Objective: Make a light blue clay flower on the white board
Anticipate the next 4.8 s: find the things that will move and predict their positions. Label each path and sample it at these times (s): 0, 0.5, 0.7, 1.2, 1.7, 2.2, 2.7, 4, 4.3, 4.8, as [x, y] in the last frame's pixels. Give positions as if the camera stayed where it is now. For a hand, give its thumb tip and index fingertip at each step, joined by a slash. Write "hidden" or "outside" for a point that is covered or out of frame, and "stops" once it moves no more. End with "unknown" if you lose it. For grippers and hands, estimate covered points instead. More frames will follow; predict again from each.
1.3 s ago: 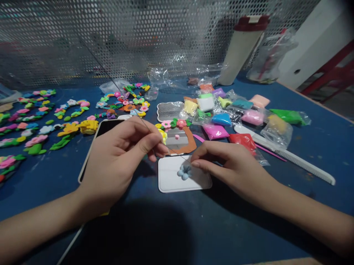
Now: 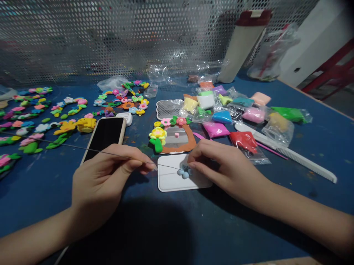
thin metal wire: [111, 154] [111, 153] [111, 153] [111, 153] [110, 153] [100, 153] [98, 159] [100, 182] [99, 184] [99, 175]
left hand: [140, 157]/[149, 163] [143, 157]/[152, 162] [144, 157]/[152, 163] [144, 158]/[153, 165] [142, 157]/[151, 162] [135, 151]/[142, 156] [136, 159]/[145, 161] [143, 177]/[155, 182] [143, 177]/[155, 185] [142, 170]/[154, 172]
right hand: [194, 162]/[191, 168] [194, 162]/[192, 170] [193, 162]/[192, 169] [193, 162]/[191, 170] [190, 176]/[177, 154] [193, 171]/[183, 161] [195, 161]/[195, 166] [192, 165]/[188, 171] [192, 165]/[188, 173] [190, 172]/[181, 156]

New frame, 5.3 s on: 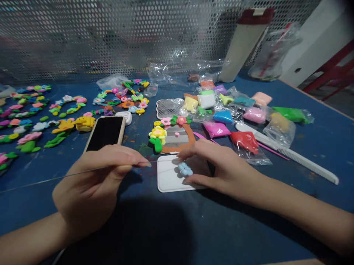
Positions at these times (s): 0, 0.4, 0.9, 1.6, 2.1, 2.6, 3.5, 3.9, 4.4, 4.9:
light blue clay flower: [185, 170] [181, 169] [180, 170] [180, 170] [179, 170] [178, 170] [203, 144] [212, 144] [208, 147] [203, 144]
thin metal wire: [91, 171] [92, 166] [92, 177] [94, 204] [95, 203] [95, 197] [117, 199] [141, 165] [142, 170] [148, 167]
left hand: [133, 160]/[143, 170] [134, 159]/[141, 165] [141, 172]/[153, 179] [141, 188]/[162, 196] [139, 184]/[156, 198] [148, 185]/[165, 190] [134, 180]/[156, 184] [171, 165]/[170, 172] [168, 160]/[165, 189] [190, 155]/[187, 167]
right hand: [187, 179]/[180, 163] [191, 165]/[188, 165] [193, 164]/[189, 169] [190, 166]/[186, 172] [189, 165]/[186, 173] [188, 171]/[178, 160] [206, 152]/[198, 128] [214, 155]/[209, 121] [207, 160]/[202, 126] [205, 157]/[201, 124]

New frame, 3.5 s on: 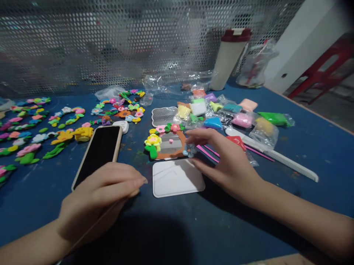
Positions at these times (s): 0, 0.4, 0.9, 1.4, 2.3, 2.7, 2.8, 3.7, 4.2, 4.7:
light blue clay flower: [190, 151] [195, 151] [192, 155] [188, 152] [180, 158] [179, 160] stops
thin metal wire: [116, 203] [138, 173] [138, 176] [145, 173] [153, 169] [140, 168] [159, 186] stops
bag of red clay: [238, 144] [238, 144] [238, 144] [238, 144] [238, 144] [238, 144] [238, 144] [238, 144] [242, 132] [197, 140]
left hand: [131, 186]/[149, 188] [164, 171]/[163, 177] [161, 166]/[160, 193] [180, 162]/[178, 172] [172, 177]/[164, 175] [162, 186]/[164, 191] [163, 190]/[164, 197] [172, 186]/[169, 187] [167, 176]/[163, 192] [177, 142]/[174, 152]
right hand: [195, 158]/[186, 137] [200, 160]/[193, 132] [194, 165]/[188, 136] [193, 162]/[187, 135] [184, 167]/[176, 158] [184, 170]/[176, 159] [184, 169]/[177, 159] [198, 147]/[188, 140] [234, 129]/[240, 126] [190, 133]/[191, 138]

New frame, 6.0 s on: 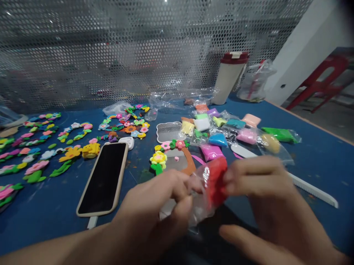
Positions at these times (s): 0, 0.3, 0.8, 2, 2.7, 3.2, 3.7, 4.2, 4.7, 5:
bag of red clay: [212, 184] [212, 189] [215, 192] [217, 194] [218, 179] [216, 175] [211, 194] [205, 203] [202, 214] [213, 233]
left hand: [187, 202]/[190, 221] [194, 189]/[185, 183] [191, 194]/[196, 199] [186, 192]/[190, 203] [180, 163]/[183, 169] [197, 182]/[192, 187] [194, 179]/[192, 188] [193, 181]/[194, 189] [199, 185]/[197, 194] [204, 199]/[202, 207]
right hand: [216, 221]/[229, 200] [205, 201]/[202, 171] [206, 196]/[202, 176] [208, 197]/[204, 181] [206, 181]/[207, 163] [212, 178]/[207, 154] [205, 191]/[208, 176] [208, 179]/[204, 186] [205, 187]/[204, 200] [204, 198]/[209, 218]

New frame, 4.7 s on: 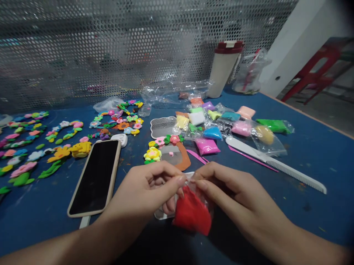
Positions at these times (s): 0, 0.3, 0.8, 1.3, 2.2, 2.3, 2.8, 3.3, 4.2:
bag of red clay: [192, 209] [203, 228] [205, 209] [197, 202] [251, 198] [261, 182] [242, 159] stops
left hand: [189, 179]/[188, 189] [195, 194]/[193, 202] [190, 180]/[191, 187] [188, 177]/[184, 192] [183, 176]/[188, 177] [179, 167]/[183, 167] [177, 161]/[163, 188] [183, 171]/[178, 193] [185, 184]/[186, 188]
right hand: [196, 182]/[195, 195] [195, 192]/[200, 213] [204, 175]/[210, 194] [200, 174]/[203, 191] [217, 162]/[221, 173] [229, 156]/[229, 165] [230, 137]/[229, 135] [190, 178]/[185, 177] [197, 177]/[189, 179]

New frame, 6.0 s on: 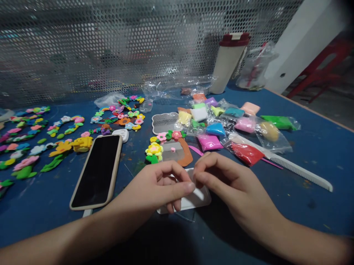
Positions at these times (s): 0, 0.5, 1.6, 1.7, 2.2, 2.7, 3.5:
tiny bit of red clay: [195, 177] [202, 154] [203, 152] [203, 152] [195, 167] hidden hidden
left hand: [200, 186]/[187, 188] [182, 161]/[170, 191] [186, 184]/[184, 191] [184, 181]/[184, 189] [185, 172]/[193, 169] [186, 175]/[188, 177] [164, 166]/[162, 176]
right hand: [195, 171]/[197, 180] [199, 156]/[201, 167] [203, 150]/[196, 164] [202, 151]/[194, 163] [196, 163]/[190, 179] [194, 168]/[191, 185] [181, 172]/[185, 194]

